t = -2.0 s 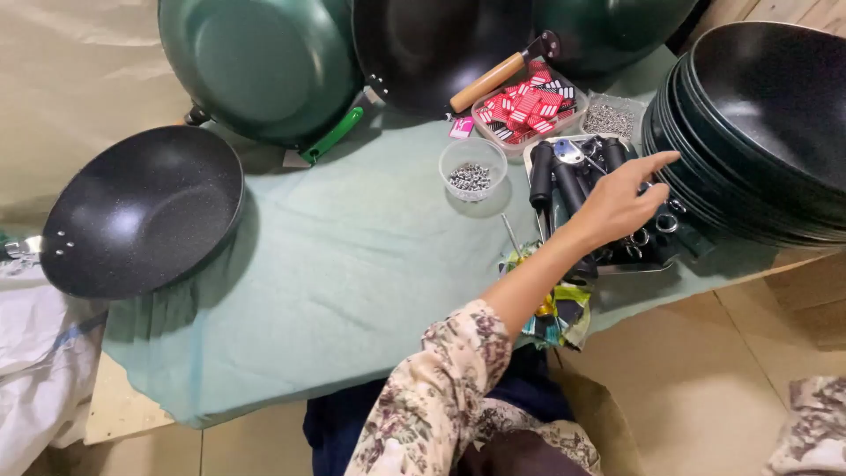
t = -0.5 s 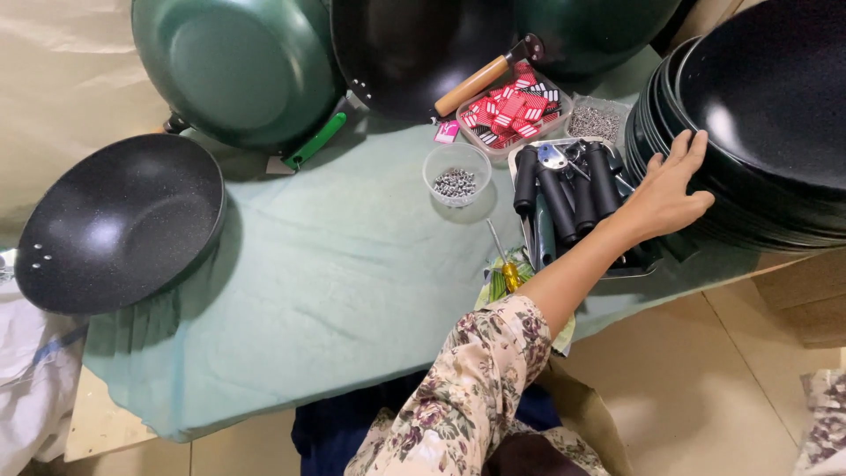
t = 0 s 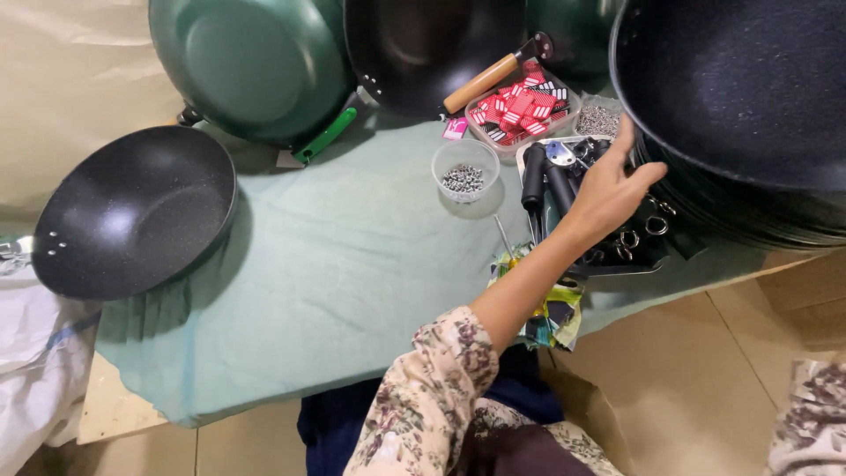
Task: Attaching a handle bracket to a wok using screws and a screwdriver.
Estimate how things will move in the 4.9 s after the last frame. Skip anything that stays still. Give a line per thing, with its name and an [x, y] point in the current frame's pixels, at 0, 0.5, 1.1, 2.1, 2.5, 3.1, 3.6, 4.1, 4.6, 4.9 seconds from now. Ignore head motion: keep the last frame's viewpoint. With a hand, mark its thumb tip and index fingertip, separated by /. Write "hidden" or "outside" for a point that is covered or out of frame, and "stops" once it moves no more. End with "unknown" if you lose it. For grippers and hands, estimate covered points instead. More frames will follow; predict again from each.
green wok with black interior and no handle: [747, 79] [552, 127] [442, 155] [300, 202] [345, 225] [354, 215] [361, 205] stops
round clear plastic cup of screws: [465, 172] [465, 172] [465, 172] [465, 172] [465, 172] [465, 172] [465, 172] [465, 172] [465, 172] [472, 150]
left hand: [660, 167]/[628, 105] [469, 248]/[419, 215] [471, 279]/[471, 242] [244, 239]/[274, 237] [249, 245]/[285, 233] [325, 288]/[335, 287] [357, 282]/[366, 289] [356, 282]/[364, 289] [359, 282]/[365, 289] [363, 280]/[369, 281]

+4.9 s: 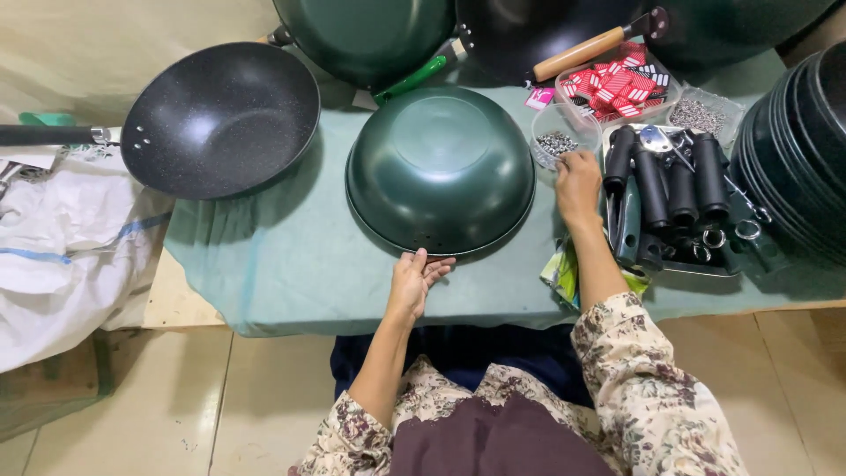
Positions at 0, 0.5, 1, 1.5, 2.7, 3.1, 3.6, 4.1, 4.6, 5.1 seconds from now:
green wok with black interior and no handle: [440, 169] [465, 170] [478, 168] [473, 167] [474, 162] [475, 161] [473, 159] [479, 166] stops
round clear plastic cup of screws: [564, 136] [584, 123] [390, 196] [340, 247] stops
green patterned cloth: [582, 278] [582, 278] [582, 278] [582, 278] [593, 287] [602, 278] [534, 284] [483, 286] [482, 291] [489, 290]
yellow-handled screwdriver: [586, 264] [586, 264] [586, 264] [586, 264] [578, 212] stops
left hand: [422, 248]/[427, 250] [446, 249]/[452, 244] [451, 253]/[455, 249] [450, 249]/[453, 246] [442, 237]/[448, 234] [439, 236]/[444, 232] [443, 234]/[448, 231] [461, 242]/[464, 252] [472, 253]/[469, 268] [470, 253]/[470, 268]
right hand: [558, 163]/[558, 159] [571, 156]/[572, 155] [407, 230]/[401, 229] [365, 277]/[360, 273] [549, 261]/[568, 243] [582, 290]/[572, 265] [544, 284]/[551, 264] [491, 258]/[500, 244] [486, 263]/[493, 257] [499, 255]/[495, 274]

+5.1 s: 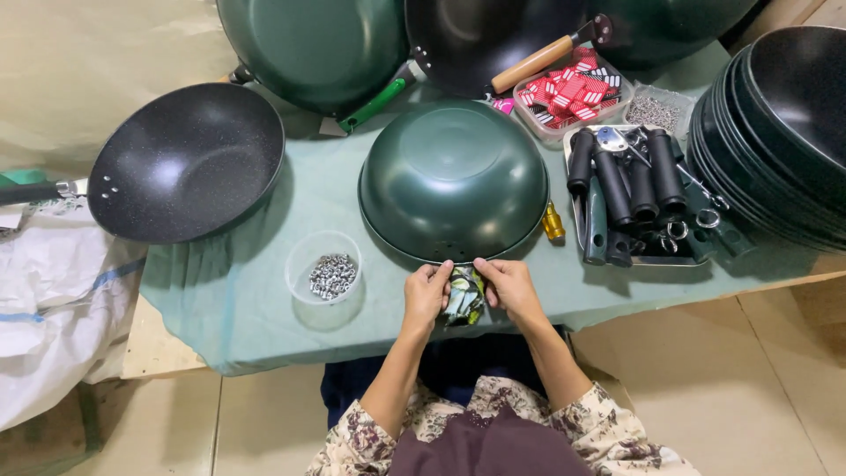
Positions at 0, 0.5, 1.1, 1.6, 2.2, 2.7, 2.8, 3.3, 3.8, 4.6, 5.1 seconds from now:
shiny metal handle bracket: [609, 139] [609, 139] [609, 139] [604, 110] [606, 116] [599, 96] [592, 93] [478, 154] [447, 169] [435, 172] [434, 176]
left hand: [449, 262]/[451, 276] [464, 257]/[464, 275] [578, 147]/[584, 137] [584, 144]/[594, 128] [581, 142]/[597, 126] [581, 113]/[572, 95] [575, 108]/[567, 87] [474, 164]/[474, 135] [430, 203]/[450, 187] [367, 244]/[379, 224] [298, 286]/[291, 265]
right hand: [479, 261]/[477, 279] [532, 235]/[529, 237] [619, 144]/[604, 122] [608, 135]/[597, 126] [601, 137]/[592, 117] [601, 117]/[601, 78] [592, 118]/[591, 79] [482, 164]/[484, 153] [459, 194]/[455, 184] [428, 208]/[418, 196] [332, 291]/[321, 275]

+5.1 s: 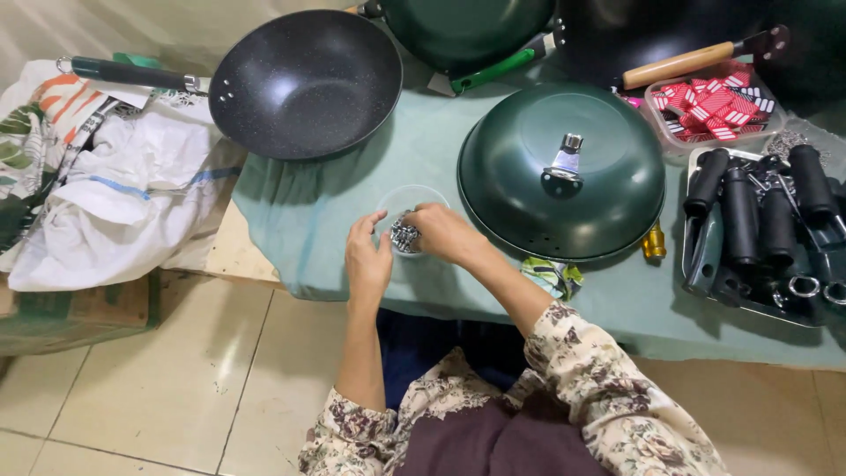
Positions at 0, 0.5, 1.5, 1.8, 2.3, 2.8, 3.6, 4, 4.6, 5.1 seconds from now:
small bunch of silver screws: hidden hidden [408, 219] [412, 217] [405, 216] [400, 219] [382, 222] stops
left hand: [386, 234]/[385, 212] [389, 236]/[391, 215] [401, 218]/[413, 206] [394, 217]/[404, 202] [397, 221]/[394, 199] [398, 229]/[391, 201] [368, 226]/[368, 203] [370, 227]/[370, 204] [371, 224]/[370, 200] [373, 223]/[373, 198]
right hand: [415, 248]/[408, 229] [413, 248]/[401, 227] [418, 218]/[406, 209] [429, 203]/[411, 194] [437, 198]/[424, 184] [435, 200]/[420, 188] [422, 211]/[421, 214] [416, 216]/[417, 223] [415, 186]/[414, 187] [434, 179]/[424, 177]

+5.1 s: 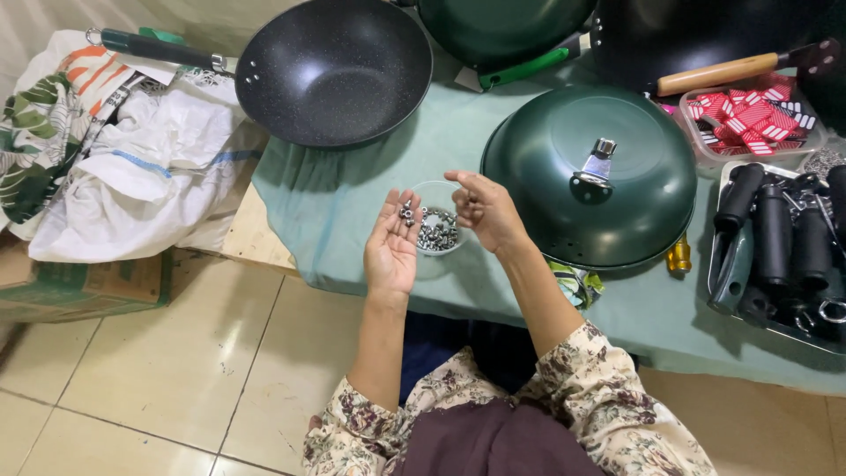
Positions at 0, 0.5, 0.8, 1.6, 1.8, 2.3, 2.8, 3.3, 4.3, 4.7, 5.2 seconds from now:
green wok with black interior and no handle: [590, 177] [590, 177] [590, 177] [590, 177] [590, 177] [590, 177] [590, 177] [590, 177] [581, 173] [545, 166] [545, 168]
round clear plastic cup of screws: [436, 219] [437, 217] [408, 206] [332, 198] stops
shiny metal handle bracket: [598, 164] [598, 164] [598, 164] [598, 164] [598, 164] [598, 164] [598, 164] [598, 164] [589, 155] [553, 150] [591, 176]
small bunch of silver screws: [407, 212] [413, 212] [408, 212] [408, 217] [464, 231] [528, 252] [591, 273] [654, 294] stops
left hand: [395, 217]/[395, 192] [411, 225]/[403, 192] [409, 223]/[398, 194] [411, 229]/[401, 200] [469, 243]/[466, 215] [649, 310]/[671, 306] [649, 308]/[668, 297] [585, 267]/[601, 256] [509, 243]/[497, 221] [499, 257]/[477, 224] [504, 263]/[481, 228]
right hand: [460, 176]/[449, 174] [461, 211]/[457, 202] [436, 204]/[433, 194] [422, 212]/[415, 196] [509, 245]/[499, 232] [676, 315]/[664, 296] [670, 307]/[660, 275] [683, 300]/[680, 271] [580, 175]/[582, 164] [551, 167]/[550, 159] [578, 182]/[580, 176]

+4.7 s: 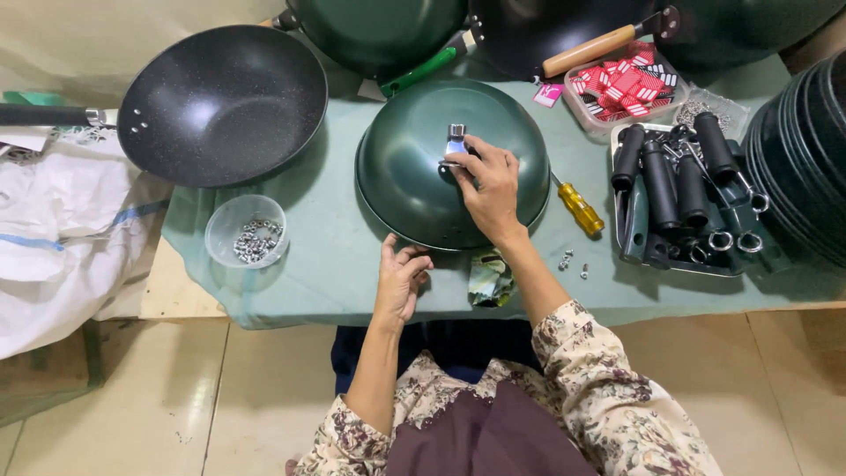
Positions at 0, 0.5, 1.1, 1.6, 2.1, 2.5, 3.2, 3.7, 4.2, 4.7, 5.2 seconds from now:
shiny metal handle bracket: [453, 148] [491, 167] [489, 183] [503, 172] [517, 164] [524, 191] [501, 212] [493, 220] [479, 235] [472, 238] [468, 234]
left hand: [428, 259]/[402, 231] [433, 264]/[406, 234] [434, 267]/[408, 234] [445, 268]/[410, 226] [444, 252]/[410, 210] [438, 226]/[424, 207] [427, 230]/[433, 237] [451, 222]/[465, 233] [465, 211]/[475, 238] [473, 224]/[473, 224] [467, 216]/[468, 220]
right hand: [452, 164]/[448, 158] [478, 175]/[478, 169] [492, 180]/[482, 169] [502, 173]/[505, 156] [519, 168]/[527, 139] [538, 170]/[540, 164] [521, 192]/[520, 189] [509, 203]/[514, 191] [492, 218]/[499, 207] [489, 223]/[492, 211] [566, 207]/[562, 198]

